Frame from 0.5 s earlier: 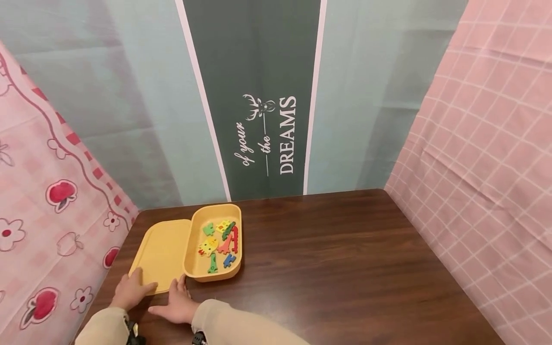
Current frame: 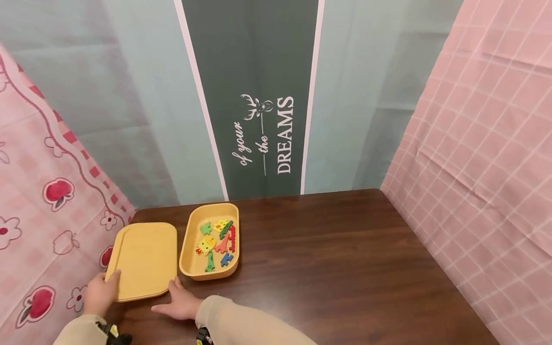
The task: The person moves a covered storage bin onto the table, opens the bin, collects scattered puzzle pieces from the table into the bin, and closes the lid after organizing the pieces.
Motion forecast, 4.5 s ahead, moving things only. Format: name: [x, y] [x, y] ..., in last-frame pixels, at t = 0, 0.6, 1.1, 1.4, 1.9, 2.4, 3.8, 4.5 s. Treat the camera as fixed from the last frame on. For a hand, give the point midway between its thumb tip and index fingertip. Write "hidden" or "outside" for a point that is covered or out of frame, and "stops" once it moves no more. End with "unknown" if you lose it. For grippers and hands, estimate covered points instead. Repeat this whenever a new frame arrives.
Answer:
yellow plastic bin lid: [143, 260] [131, 264] [168, 248] [185, 240] [193, 241] [196, 240] [211, 237] [212, 236]
right hand: [161, 299] [160, 271] [194, 236] [211, 231] [216, 232] [226, 231] [237, 230] [239, 231]

